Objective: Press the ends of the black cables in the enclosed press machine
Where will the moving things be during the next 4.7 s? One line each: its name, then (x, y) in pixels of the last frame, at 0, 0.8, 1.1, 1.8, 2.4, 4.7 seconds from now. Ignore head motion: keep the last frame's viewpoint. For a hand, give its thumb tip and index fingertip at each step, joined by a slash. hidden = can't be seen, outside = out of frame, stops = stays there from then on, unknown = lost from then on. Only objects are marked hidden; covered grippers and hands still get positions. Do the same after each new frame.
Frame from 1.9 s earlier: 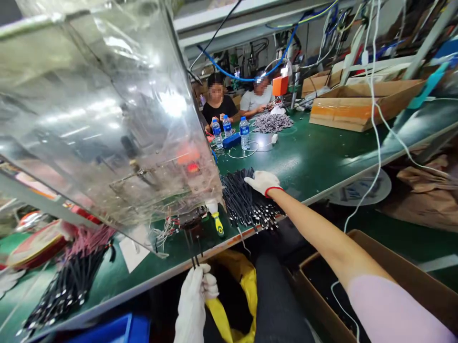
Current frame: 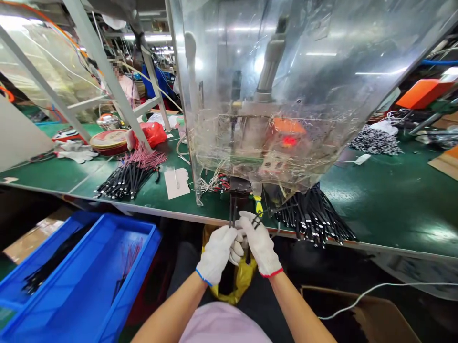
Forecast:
bunch of black cables with pink wires: (232, 213) (220, 262) (219, 240) (210, 254) (217, 273) (185, 237)
pair of black cables: (258, 220) (238, 252) (238, 233) (237, 217) stops
left hand: (238, 228)/(240, 239) (221, 262)/(228, 269) (222, 243)/(230, 244) (213, 252)/(218, 253) (212, 298)/(212, 310) (193, 249)/(196, 247)
right hand: (243, 217)/(240, 215) (229, 217)/(220, 219) (234, 209)/(230, 221) (233, 199)/(232, 207) (228, 251)/(221, 256) (239, 266)/(238, 262)

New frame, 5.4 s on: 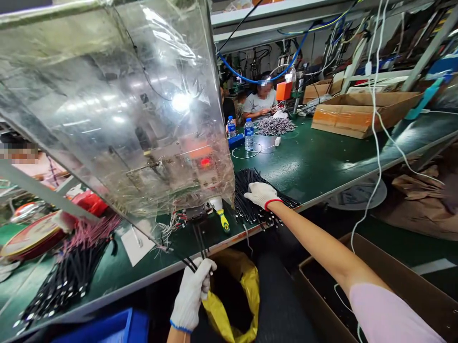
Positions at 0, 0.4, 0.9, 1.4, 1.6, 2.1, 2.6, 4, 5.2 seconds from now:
bunch of black cables with pink wires: (189, 264) (189, 263) (186, 284) (191, 311) (194, 312) (192, 310) (189, 310) outside (192, 263)
pair of black cables: (201, 243) (196, 245) (189, 266) (186, 294) hidden hidden hidden hidden hidden
pair of black cables: hidden (251, 157) (249, 188) (209, 277) (203, 263) (204, 251) (205, 250) (209, 246) (206, 244)
left hand: (212, 259)/(212, 267) (206, 259)/(214, 260) (206, 286)/(215, 294) (204, 302)/(212, 304) (198, 286)/(207, 284) (194, 286)/(201, 282) (195, 291)/(202, 287) outside (211, 258)/(216, 258)
right hand: (247, 193)/(250, 193) (248, 163)/(247, 166) (244, 197)/(242, 192) (197, 255)/(196, 250) (192, 238)/(191, 237) (193, 231)/(194, 244) (192, 230)/(193, 242) (218, 253)/(217, 255) (244, 168)/(246, 169)

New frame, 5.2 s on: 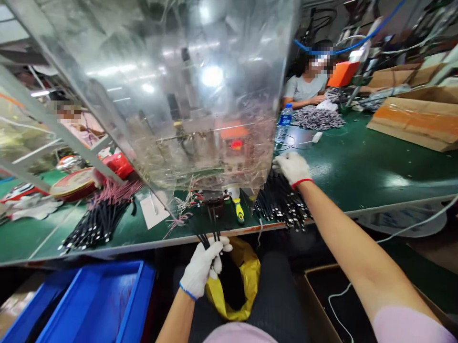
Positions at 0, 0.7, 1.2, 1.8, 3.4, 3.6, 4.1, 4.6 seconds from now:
bunch of black cables with pink wires: (203, 242) (197, 297) (197, 271) (194, 275) (196, 287) (191, 291) (206, 283) hidden
pair of black cables: (215, 227) (218, 292) hidden hidden (220, 283) (219, 287) (223, 286) hidden
pair of black cables: (276, 168) (229, 266) (220, 247) (219, 236) (215, 230) stops
left hand: (223, 242)/(226, 243) (217, 309)/(222, 327) (208, 261)/(214, 258) (204, 263)/(210, 261) (212, 304)/(218, 317) (209, 308)/(211, 328) (217, 302)/(219, 323) unknown
right hand: (275, 160)/(277, 161) (220, 248)/(222, 239) (207, 222)/(208, 231) (209, 214)/(209, 225) (218, 253)/(211, 266) (218, 258)/(215, 263) (215, 248)/(216, 256) (230, 236)/(230, 237)

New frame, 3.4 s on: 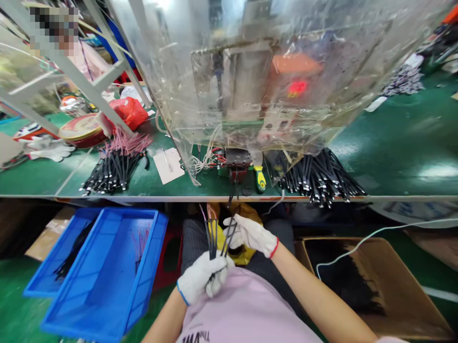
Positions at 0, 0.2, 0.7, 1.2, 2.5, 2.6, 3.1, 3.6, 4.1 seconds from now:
bunch of black cables with pink wires: (212, 240) (207, 243) (219, 238) hidden (222, 205) (219, 202) (210, 245) (217, 232) (212, 230)
pair of black cables: (234, 192) (234, 192) (234, 192) (234, 192) (235, 190) (235, 189) (226, 247) hidden hidden
pair of black cables: hidden hidden hidden hidden hidden (352, 126) (243, 229) (238, 209) (240, 198)
left hand: (228, 256)/(231, 265) (224, 258)/(224, 272) (229, 253)/(230, 268) unknown
right hand: (234, 216)/(227, 225) (232, 219)/(229, 223) (228, 210)/(229, 217) (243, 201)/(242, 202) unknown

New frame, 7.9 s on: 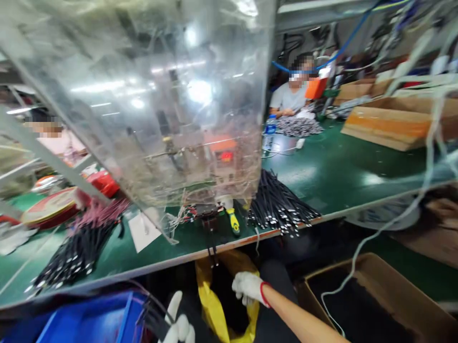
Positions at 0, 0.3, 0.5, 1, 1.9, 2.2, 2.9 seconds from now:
bunch of black cables with pink wires: (185, 275) (189, 259) (195, 255) (193, 277) (191, 319) (186, 319) (193, 291)
pair of black cables: (212, 250) (212, 250) (211, 242) (212, 258) (214, 289) (206, 315) hidden
pair of black cables: hidden hidden hidden hidden (260, 228) (225, 284) (218, 254)
right hand: (232, 289)/(241, 295) (276, 270)/(279, 276) (291, 210)/(293, 215) (263, 187)/(271, 186) (247, 229)/(247, 224) (209, 261)/(211, 258) (205, 230)/(204, 237)

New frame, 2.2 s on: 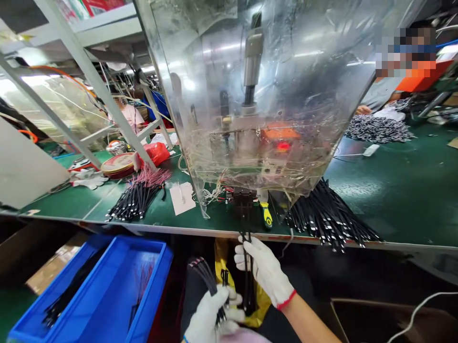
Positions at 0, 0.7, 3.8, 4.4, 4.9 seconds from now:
bunch of black cables with pink wires: (208, 280) (220, 260) (186, 282) (220, 230) (220, 233)
pair of black cables: (248, 267) (245, 238) (240, 230) (241, 224) (241, 230)
left hand: (228, 286)/(232, 295) (230, 252)/(237, 252) (205, 294)/(206, 278) (241, 237)/(243, 236) (247, 247)/(250, 249)
right hand: (239, 241)/(239, 240) (237, 213)/(236, 220) unknown

